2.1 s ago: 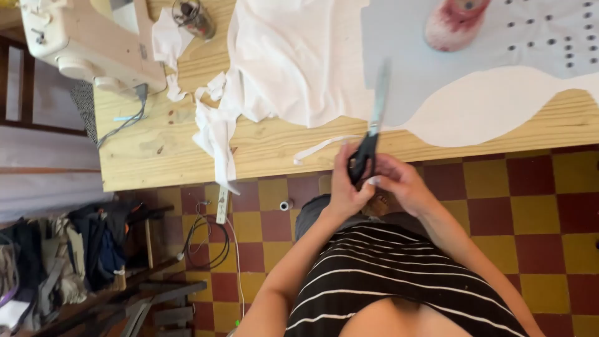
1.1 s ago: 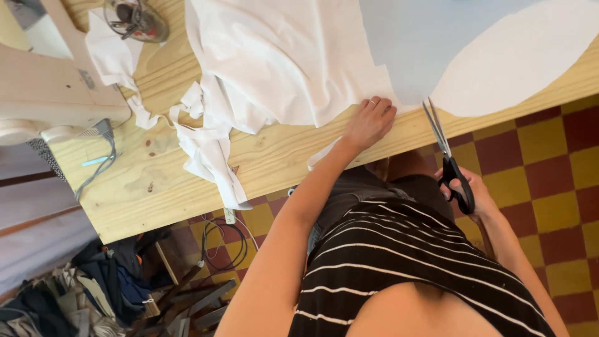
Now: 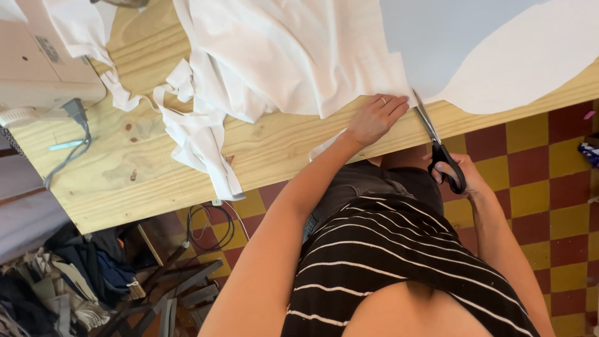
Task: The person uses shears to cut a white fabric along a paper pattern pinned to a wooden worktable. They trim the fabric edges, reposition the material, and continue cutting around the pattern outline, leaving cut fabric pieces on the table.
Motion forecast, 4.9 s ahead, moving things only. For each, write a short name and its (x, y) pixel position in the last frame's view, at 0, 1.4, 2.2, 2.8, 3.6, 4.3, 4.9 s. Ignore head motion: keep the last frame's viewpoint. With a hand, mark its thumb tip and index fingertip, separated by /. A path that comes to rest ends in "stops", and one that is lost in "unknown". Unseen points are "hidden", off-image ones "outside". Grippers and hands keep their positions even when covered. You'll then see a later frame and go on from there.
black-handled shears: (436, 142) (429, 135) (423, 128) (418, 120) (418, 113) (417, 111) (438, 118)
large white fabric: (290, 51) (292, 61) (288, 66) (286, 67) (289, 72) (289, 75) (297, 77)
left hand: (401, 109)/(407, 105) (402, 110)/(404, 106) (402, 112)/(405, 107) (402, 112)/(405, 108) (403, 114)/(407, 109) (404, 113)/(407, 109) (388, 98)/(392, 76)
right hand: (433, 162)/(425, 158) (427, 153)/(419, 153) (421, 147)/(412, 148) (416, 140)/(406, 141) (417, 133)/(406, 138) (414, 131)/(406, 138) (448, 137)/(430, 143)

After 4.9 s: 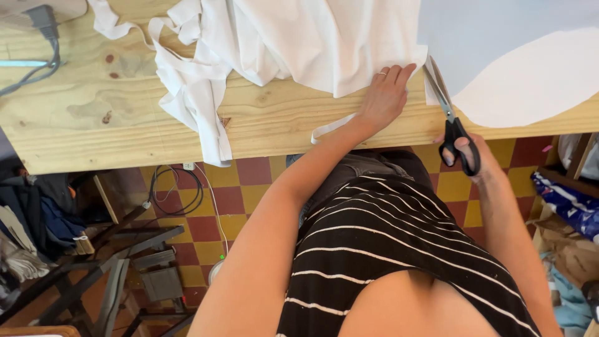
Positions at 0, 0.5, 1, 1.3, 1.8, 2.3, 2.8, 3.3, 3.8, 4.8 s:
black-handled shears: (451, 117) (489, 82) (498, 45) (500, 36) (502, 32) (502, 31) (505, 39) (476, 84) (426, 101) (419, 87)
large white fabric: (323, 39) (325, 41) (351, 44) (364, 44) (371, 43) (374, 49) (375, 49) (321, 30) (311, 28) (313, 34)
left hand: (402, 87)/(413, 65) (407, 74)/(413, 71) (406, 75)/(414, 69) (408, 73)/(414, 66) (410, 71)/(416, 65) (411, 71)/(416, 64) (408, 66)/(417, 62) (404, 53)/(424, 38) (397, 58)/(397, 54) (397, 57)/(396, 55)
right hand: (459, 137)/(434, 141) (500, 97)/(483, 109) (523, 60)/(510, 69) (525, 50)/(513, 55) (530, 46)/(524, 50) (531, 41)/(520, 53) (539, 50)/(522, 60) (478, 107)/(467, 113) (417, 120)/(410, 127) (407, 113)/(405, 116)

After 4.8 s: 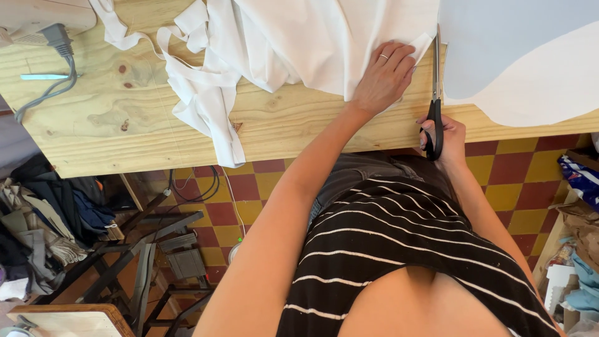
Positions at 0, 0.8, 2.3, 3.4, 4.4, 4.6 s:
black-handled shears: (435, 95) (436, 87) (440, 54) (444, 36) (445, 21) (447, 12)
large white fabric: (323, 42) (323, 46) (321, 32) (319, 26) stops
right hand: (421, 122)/(419, 125) (423, 111)/(421, 116) (427, 71)/(421, 89) (433, 51)/(421, 70) (435, 33)/(422, 56) (436, 24)/(426, 50)

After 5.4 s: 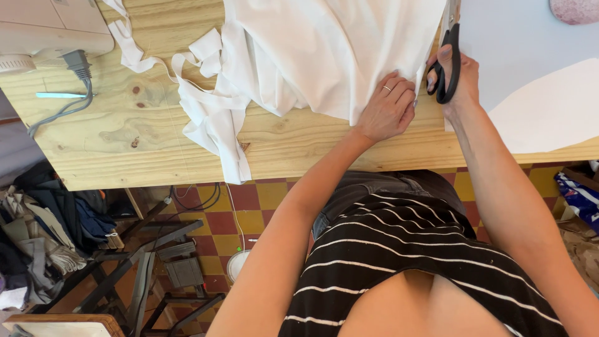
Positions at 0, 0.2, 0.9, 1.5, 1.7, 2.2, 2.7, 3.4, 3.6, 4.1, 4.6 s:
black-handled shears: (451, 33) (451, 27) (449, 22) (450, 21) (449, 22) (456, 123) (524, 180) (481, 168) (473, 174) (464, 177) (475, 95)
large white fabric: (328, 56) (326, 57) (327, 56) (328, 55) (328, 56) (320, 25) (327, 5) outside outside outside outside
left hand: (411, 101)/(411, 100) (411, 101)/(411, 99) (411, 101)/(411, 99) (411, 102)/(411, 99) (410, 100)/(410, 99) (388, 65)/(389, 58) (403, 55)/(424, 34) (483, 96)/(515, 69) (479, 95)/(511, 68) (457, 50)/(476, 18) outside
right hand: (443, 39)/(432, 65) (442, 30)/(435, 56) (442, 17)/(434, 45) (443, 19)/(434, 46) (441, 17)/(433, 44) (443, 147)/(440, 153) (500, 195)/(486, 191) (459, 181)/(452, 180) (455, 186)/(440, 184) (430, 189)/(431, 183) (461, 117)/(447, 123)

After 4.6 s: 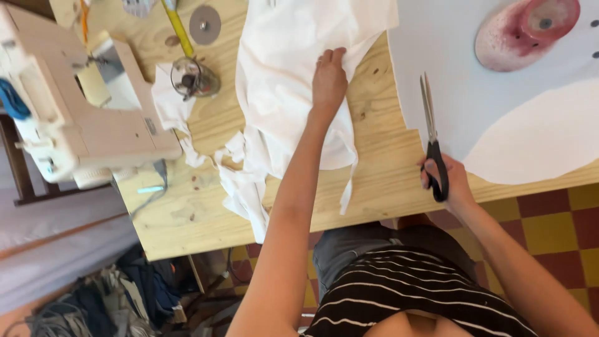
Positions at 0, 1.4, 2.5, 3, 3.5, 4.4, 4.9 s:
black-handled shears: (432, 140) (342, 68) (344, 47) (344, 45) stops
large white fabric: (295, 61) (289, 9) (295, 1) (293, 1) (290, 2) stops
left hand: (334, 72)/(344, 49) (356, 29)/(361, 19) (355, 29)/(361, 11) stops
right hand: (426, 159)/(419, 166) (323, 77)/(321, 77) (323, 52)/(319, 55) stops

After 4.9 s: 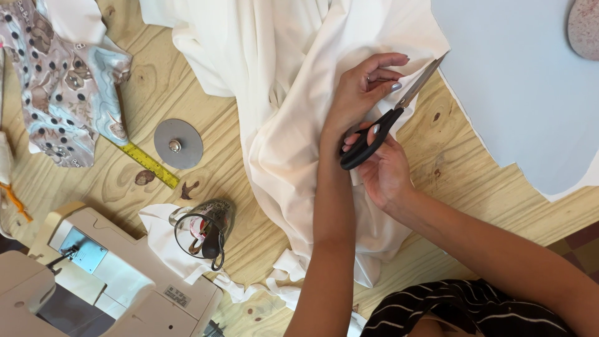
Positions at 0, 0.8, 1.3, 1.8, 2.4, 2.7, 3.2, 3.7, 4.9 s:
black-handled shears: (398, 109) (531, 147) (520, 106) (507, 104) (498, 103) (493, 101) (492, 103) (496, 91) (470, 78)
large white fabric: (304, 94) (310, 115) (319, 122) (326, 125) (330, 124) (330, 125) (329, 128) (328, 128) (325, 132)
left hand: (395, 84)/(405, 61) (410, 73)/(413, 46) (435, 57)/(436, 54) (436, 55)/(437, 50) (427, 60)/(440, 52) (426, 63)/(438, 57) (427, 62)/(438, 58) stops
right hand: (370, 129)/(363, 129) (565, 179)/(505, 179) (544, 121)/(503, 140) (535, 119)/(490, 140) (498, 130)/(489, 139) (491, 130)/(495, 141) (501, 127)/(487, 143) (512, 114)/(486, 131) (472, 104)/(466, 119)

